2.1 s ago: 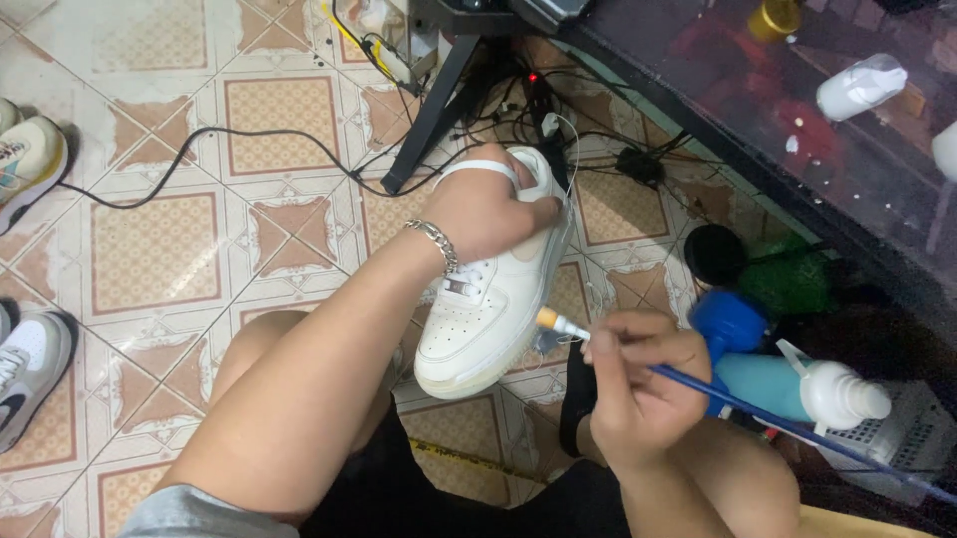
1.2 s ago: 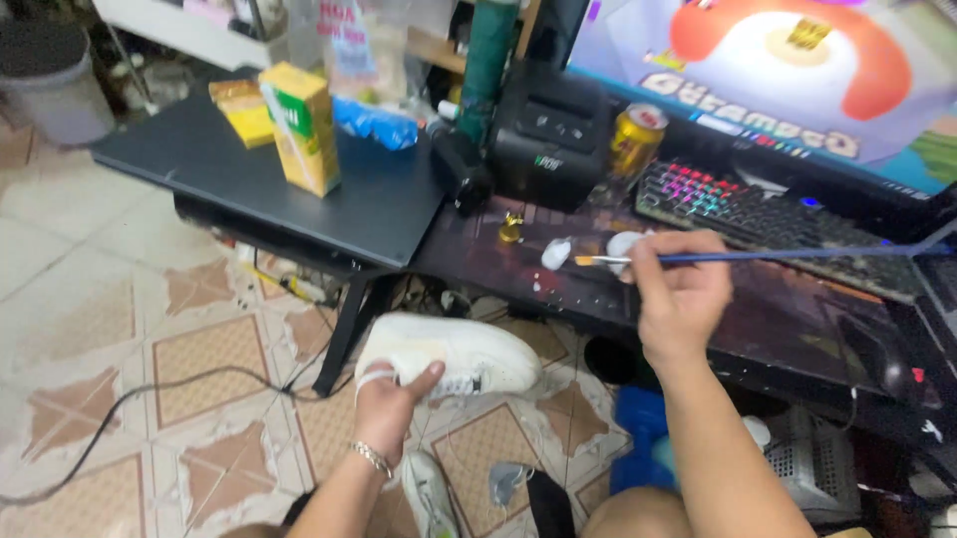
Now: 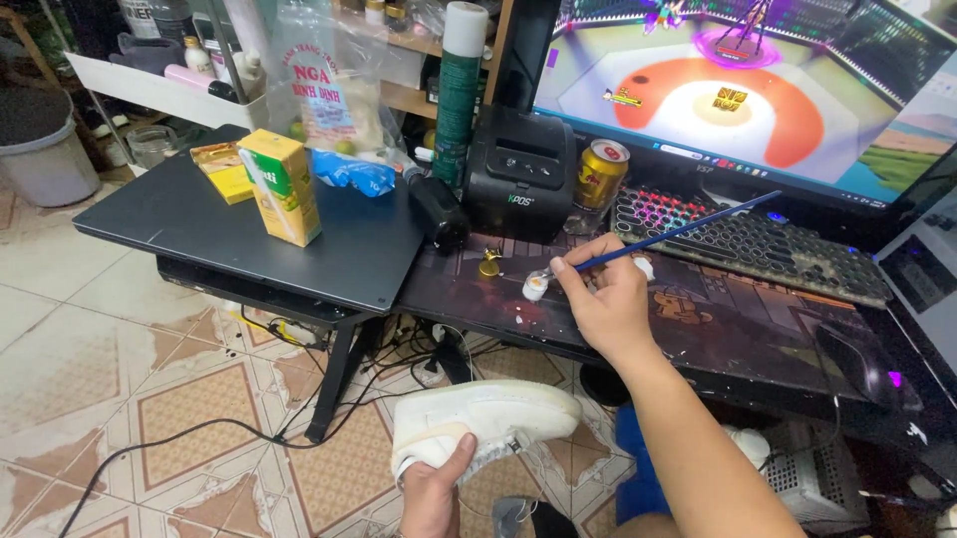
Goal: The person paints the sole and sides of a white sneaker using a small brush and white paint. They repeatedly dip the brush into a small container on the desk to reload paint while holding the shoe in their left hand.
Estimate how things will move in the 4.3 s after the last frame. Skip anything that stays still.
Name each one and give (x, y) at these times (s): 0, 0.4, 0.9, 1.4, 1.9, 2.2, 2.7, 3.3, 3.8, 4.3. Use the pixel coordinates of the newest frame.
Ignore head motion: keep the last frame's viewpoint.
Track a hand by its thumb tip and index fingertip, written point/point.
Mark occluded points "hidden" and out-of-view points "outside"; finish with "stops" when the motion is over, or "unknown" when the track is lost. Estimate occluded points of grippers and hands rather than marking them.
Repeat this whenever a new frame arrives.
white sneaker: (483, 423) (478, 422) (451, 411) (423, 409) (423, 414) (423, 414) (426, 414) (423, 414) stops
blue-handled paintbrush: (655, 239) (668, 245) (673, 426) (595, 452) (580, 462) (578, 462) (571, 462) (576, 461) (584, 461) (588, 458)
left hand: (469, 437)/(455, 410) (473, 440)/(469, 430) (463, 432)/(448, 425) (456, 414)/(446, 438) (465, 414)/(447, 453) (467, 400)/(447, 437) (476, 405)/(443, 438) (471, 413)/(442, 451) stops
right hand: (558, 262)/(572, 263) (565, 257)/(576, 262) (607, 373)/(628, 397) (527, 404)/(540, 415) (501, 401)/(518, 416) (502, 402)/(517, 418) (496, 403)/(510, 419) (502, 399)/(513, 412) (508, 396)/(518, 409) (513, 393)/(522, 408)

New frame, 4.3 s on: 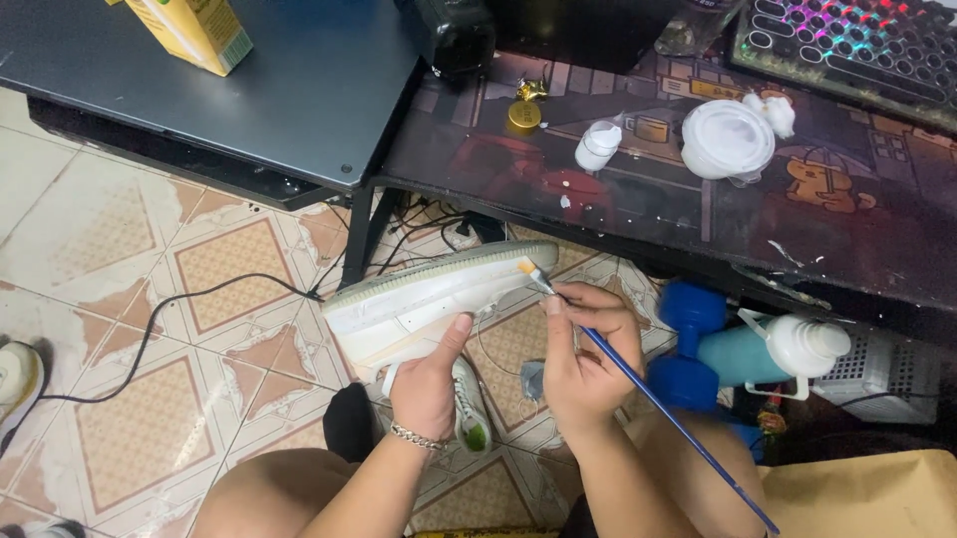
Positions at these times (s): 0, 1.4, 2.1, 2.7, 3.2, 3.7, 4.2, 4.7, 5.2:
blue-handled paintbrush: (641, 389) (659, 379) (645, 390) (650, 396) (662, 392) (649, 399) (671, 379) (676, 369) (687, 365)
left hand: (492, 305)/(457, 342) (487, 302)/(454, 341) (484, 296)/(456, 333) (482, 307)/(457, 341) (476, 319)/(455, 351) (487, 303)/(464, 337) (477, 298)/(457, 322) (472, 300)/(448, 311) (462, 315)/(440, 315)
right hand: (549, 297)/(560, 317) (569, 289)/(581, 305) (545, 303)/(560, 322) (549, 302)/(561, 322) (559, 301)/(573, 322) (545, 312)/(556, 328) (569, 299)/(587, 317) (578, 293)/(594, 311) (592, 287)/(607, 304)

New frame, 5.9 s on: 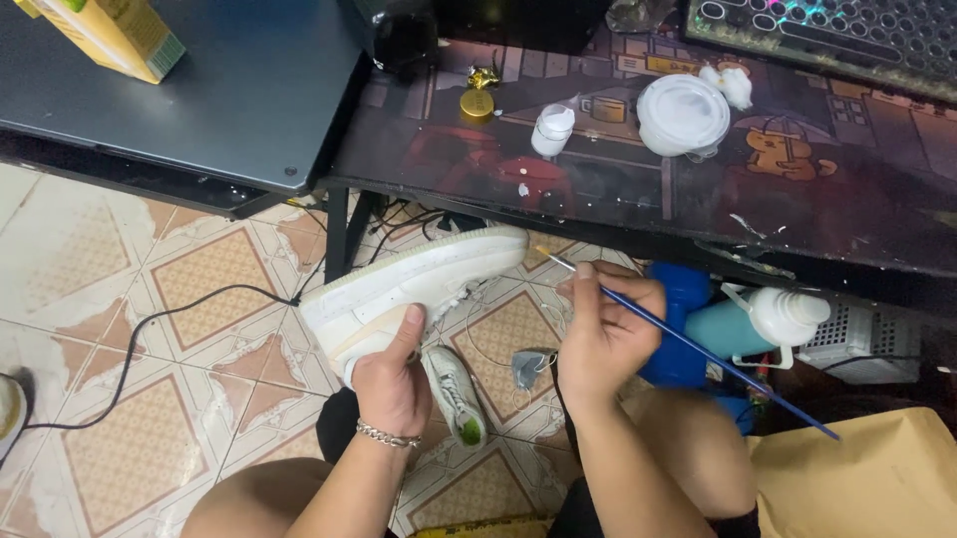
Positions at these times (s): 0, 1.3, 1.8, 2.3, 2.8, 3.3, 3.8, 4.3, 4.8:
white sneaker: (407, 293) (465, 359) (450, 345) (386, 295) (393, 288) (405, 315) (409, 320) stops
blue-handled paintbrush: (677, 338) (828, 4) (799, 84) (641, 346) (629, 363) (590, 396) (611, 379) (605, 388) (596, 396)
left hand: (422, 293)/(415, 304) (439, 295)/(429, 339) (431, 288)/(410, 315) (397, 322)/(357, 293) (375, 291)/(342, 295) (393, 307)/(359, 317) (395, 310)/(360, 311) (393, 313)/(361, 316) (393, 318)/(362, 321)
right hand: (583, 268)/(600, 282) (607, 67)/(634, 61) (680, 40)/(720, 43) (557, 317)/(592, 333) (541, 323)/(570, 341) (489, 346)/(517, 367) (498, 316)/(516, 337) (493, 328)/(510, 348) (483, 338)/(497, 358)

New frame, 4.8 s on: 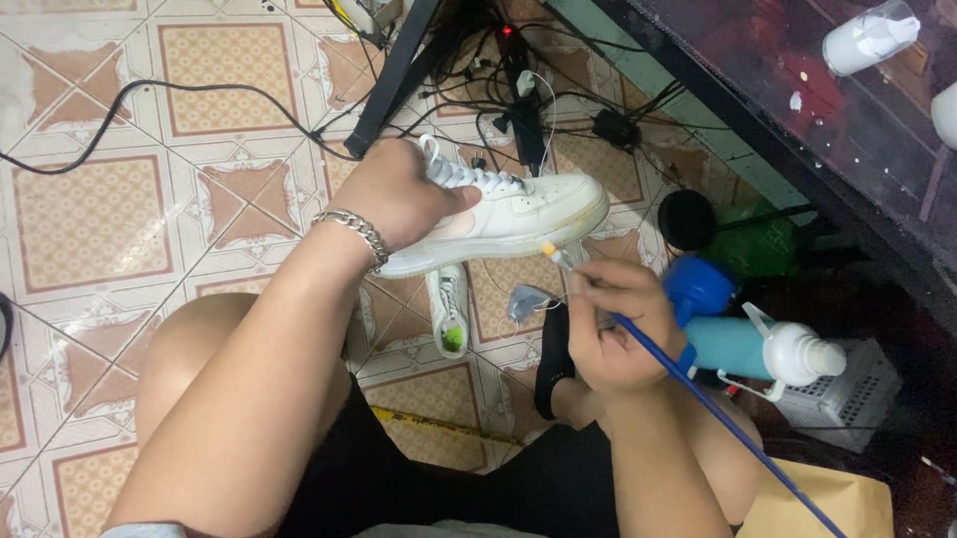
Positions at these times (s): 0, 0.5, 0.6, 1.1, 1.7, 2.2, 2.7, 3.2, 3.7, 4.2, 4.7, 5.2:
white sneaker: (483, 214) (483, 214) (482, 213) (480, 216) (479, 219) (490, 217) (507, 252) (509, 252) (503, 229) (494, 208) (483, 213) (484, 212)
blue-handled paintbrush: (682, 377) (694, 376) (691, 374) (705, 375) (717, 375) outside outside outside (855, 394) (694, 390) (673, 389) (662, 388)
left hand: (475, 202)/(427, 189) (476, 204)/(428, 191) (473, 200)/(427, 191) (472, 204)/(427, 190) (470, 208)/(424, 187) (496, 185)/(454, 185) (535, 203)/(463, 198) (525, 209)/(473, 207) (521, 178)/(454, 191) (501, 165)/(439, 167) stops
right hand: (571, 266)/(580, 294) (580, 246)/(579, 269) (605, 253)/(601, 277) (594, 257)/(602, 283) (593, 257)/(595, 281) outside outside outside (751, 288)/(799, 329) (606, 289)/(624, 332) (578, 285)/(598, 326) (569, 284)/(588, 320)

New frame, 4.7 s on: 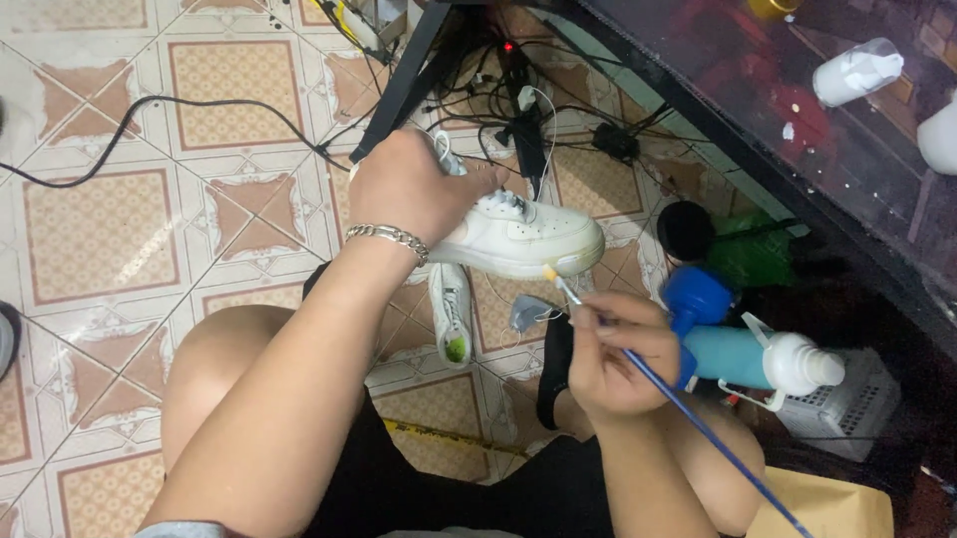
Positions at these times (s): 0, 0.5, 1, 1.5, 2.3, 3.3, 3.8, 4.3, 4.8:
blue-handled paintbrush: (673, 399) (662, 398) (650, 396) (642, 400) (723, 391) (705, 398) (678, 408) (685, 396) (674, 406)
right hand: (580, 298)/(600, 338) (572, 297)/(590, 332) (566, 298)/(581, 333) (551, 307)/(568, 339) (626, 291)/(639, 329) (618, 295)/(627, 331) (559, 299)/(577, 328) (588, 287)/(602, 318) (568, 301)/(583, 333)

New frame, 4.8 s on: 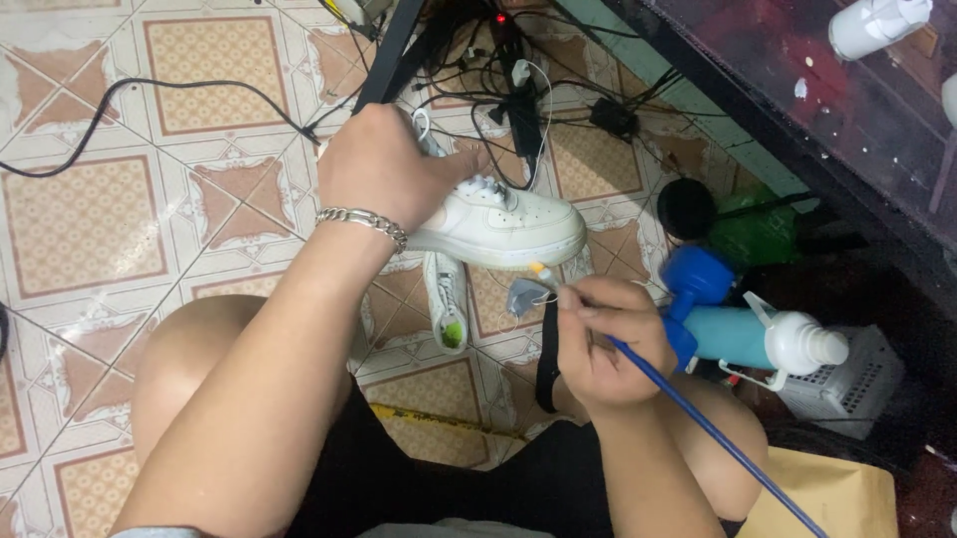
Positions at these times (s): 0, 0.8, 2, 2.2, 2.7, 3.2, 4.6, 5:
white sneaker: (468, 212) (471, 211) (501, 278) (502, 279) (509, 253) (480, 189) (474, 194) (474, 195)
blue-handled paintbrush: (670, 392) (771, 371) outside outside outside (795, 401) (661, 403) (642, 404)
left hand: (478, 171)/(419, 179) (482, 164)/(415, 177) (502, 174)/(458, 207) (505, 175)/(452, 205) (542, 160)/(473, 178) (466, 106)/(423, 125) (460, 111)/(410, 127) (459, 112)/(407, 124)
right hand: (559, 284)/(574, 318) (655, 259)/(674, 303) outside outside outside (678, 305)/(697, 345) (574, 332)/(609, 362) (567, 331)/(597, 359)

